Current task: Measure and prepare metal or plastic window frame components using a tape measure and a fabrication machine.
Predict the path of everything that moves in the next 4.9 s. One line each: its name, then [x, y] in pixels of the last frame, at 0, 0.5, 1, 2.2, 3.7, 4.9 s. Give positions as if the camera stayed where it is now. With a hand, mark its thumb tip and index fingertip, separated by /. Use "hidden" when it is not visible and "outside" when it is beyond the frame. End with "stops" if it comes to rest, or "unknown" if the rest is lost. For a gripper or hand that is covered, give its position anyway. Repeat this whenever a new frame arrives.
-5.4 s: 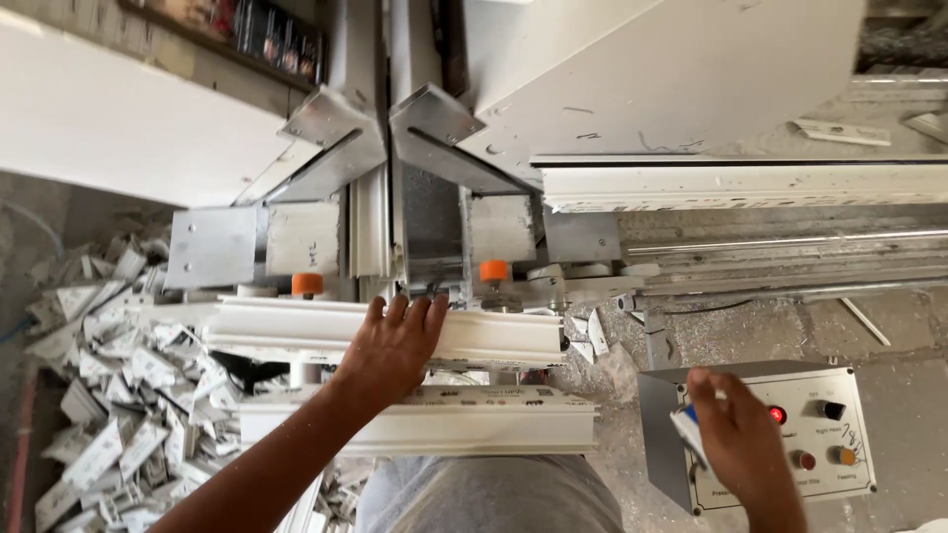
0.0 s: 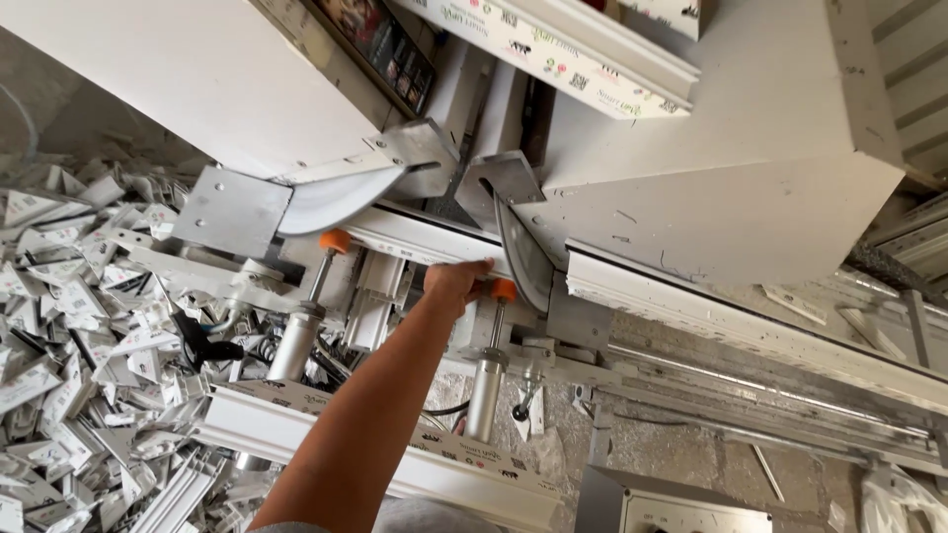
short white mitred uPVC profile: [422, 244] [423, 239] [432, 214] [386, 304] [417, 357] [417, 357]
blue and white tape measure: hidden hidden hidden [660, 509] [499, 477] [587, 407]
left hand: [491, 259]/[481, 268] [494, 264]/[484, 269] [495, 256]/[469, 263] [372, 294]/[364, 271] [500, 491]/[479, 489] [241, 285]/[250, 288]

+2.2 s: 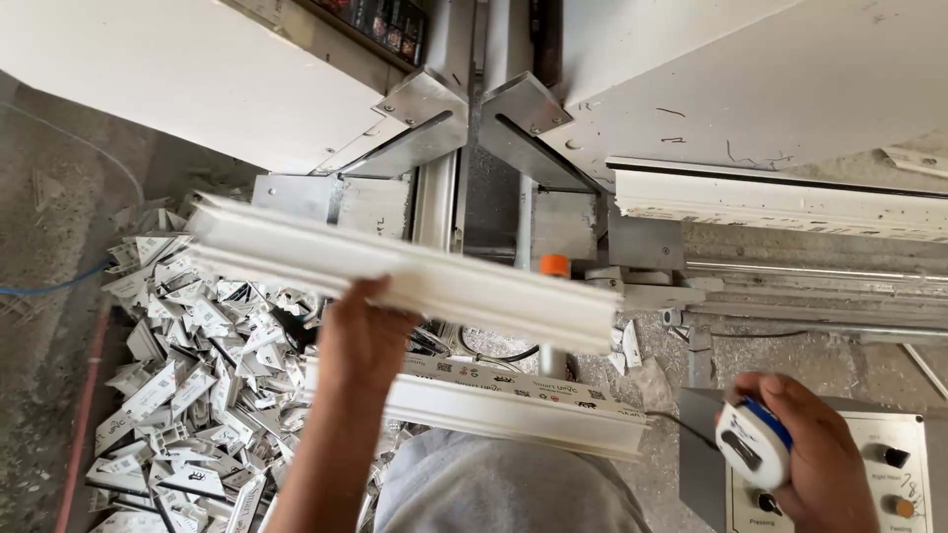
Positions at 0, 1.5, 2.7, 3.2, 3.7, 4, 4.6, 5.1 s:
short white mitred uPVC profile: [403, 277] [455, 322] [455, 322] [455, 322] [455, 322] [455, 322] [455, 322] [443, 328]
blue and white tape measure: [754, 443] [547, 428] [645, 345] [664, 329] [659, 334] [655, 340] [691, 349] [745, 406]
left hand: [386, 270]/[382, 249] [548, 441]/[531, 441] [293, 285]/[303, 286] [279, 284]/[280, 287] [269, 286]/[271, 291] [268, 285]/[269, 292] [280, 271]/[280, 264] [476, 360]/[482, 295]
right hand: [773, 380]/[739, 381] [534, 427]/[544, 384] [611, 342]/[638, 351] [635, 324]/[652, 326] [635, 322]/[652, 323] [638, 325]/[654, 330] [651, 338]/[673, 320] [755, 363]/[784, 351]

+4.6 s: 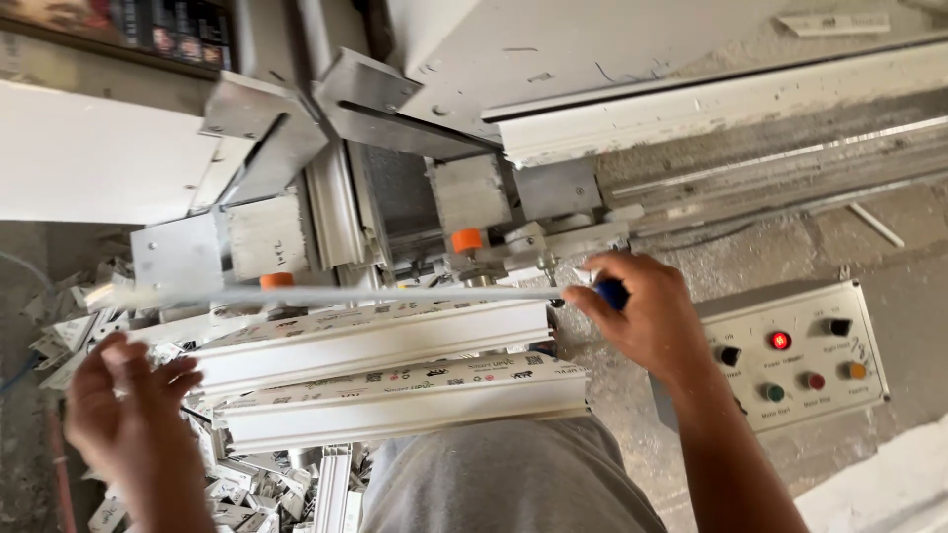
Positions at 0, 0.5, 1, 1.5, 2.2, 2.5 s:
short white mitred uPVC profile: [370, 343] [361, 340] [348, 275] [349, 263] [316, 99] [284, 230]
blue and white tape measure: [610, 293] [680, 333] [703, 356] [705, 361] [731, 368] [718, 356]
left hand: [141, 345]/[144, 334] [406, 362]/[396, 293] [419, 307]/[381, 219] [387, 270]/[384, 210] [316, 234]/[212, 135] [216, 192]/[255, 212]
right hand: [568, 293]/[588, 267] [679, 288]/[707, 266] [702, 312]/[721, 302] [701, 317]/[709, 316] [728, 322]/[736, 324] [712, 311]/[723, 315]

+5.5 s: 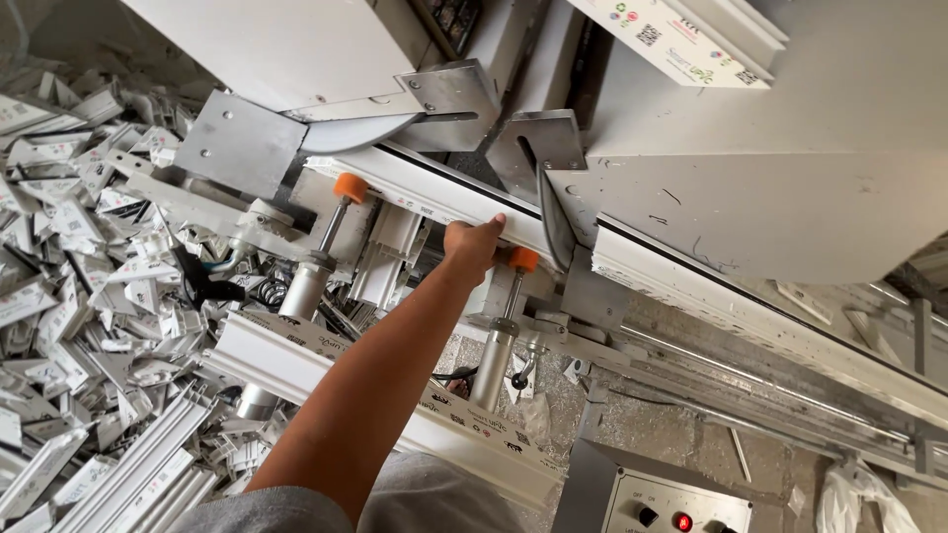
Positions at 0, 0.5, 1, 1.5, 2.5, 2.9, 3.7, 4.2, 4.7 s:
short white mitred uPVC profile: [437, 197] [440, 197] [455, 202] [468, 210] [446, 238] [448, 321] [464, 327] stops
blue and white tape measure: hidden hidden hidden hidden outside outside [594, 477] [611, 495] [665, 444]
left hand: [502, 215]/[486, 228] [511, 219]/[491, 236] [513, 225]/[499, 234] [500, 226]/[506, 181] [439, 288]/[502, 243] [430, 363]/[499, 316] [539, 423]/[518, 418] [399, 346]/[401, 349] [292, 245]/[277, 260]

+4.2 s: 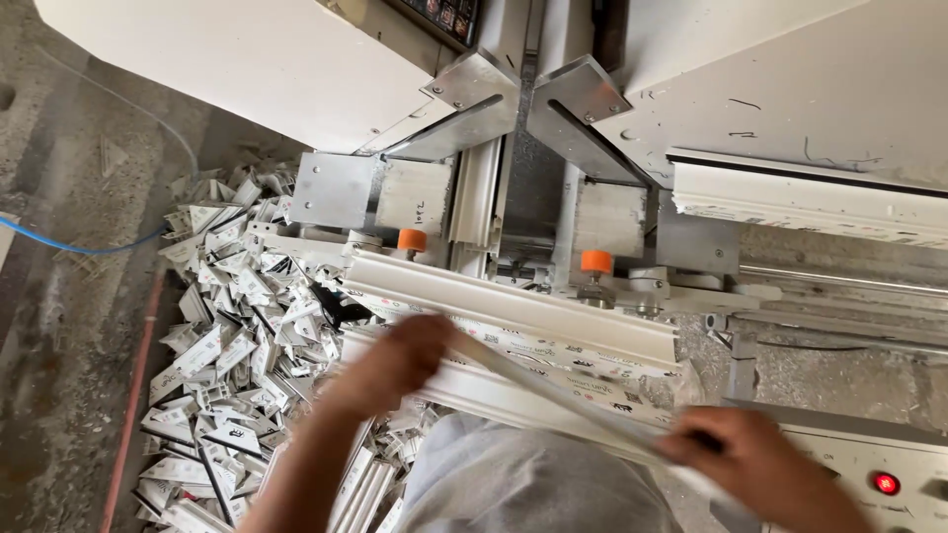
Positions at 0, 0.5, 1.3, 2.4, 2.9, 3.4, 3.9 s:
blue and white tape measure: [708, 452] [780, 385] [720, 371] [718, 374] [736, 372] [718, 374] [715, 375]
left hand: [444, 332]/[450, 335] [345, 266]/[340, 281] [284, 293]/[291, 303] [268, 294]/[270, 305] [312, 275]/[305, 286] [294, 278]/[298, 297] [293, 279]/[296, 297]
right hand: [659, 454]/[674, 465] [737, 381]/[761, 398] [687, 359]/[711, 370] [693, 355]/[704, 360] [693, 369]/[711, 379] [693, 368]/[713, 380] [694, 369]/[724, 384]

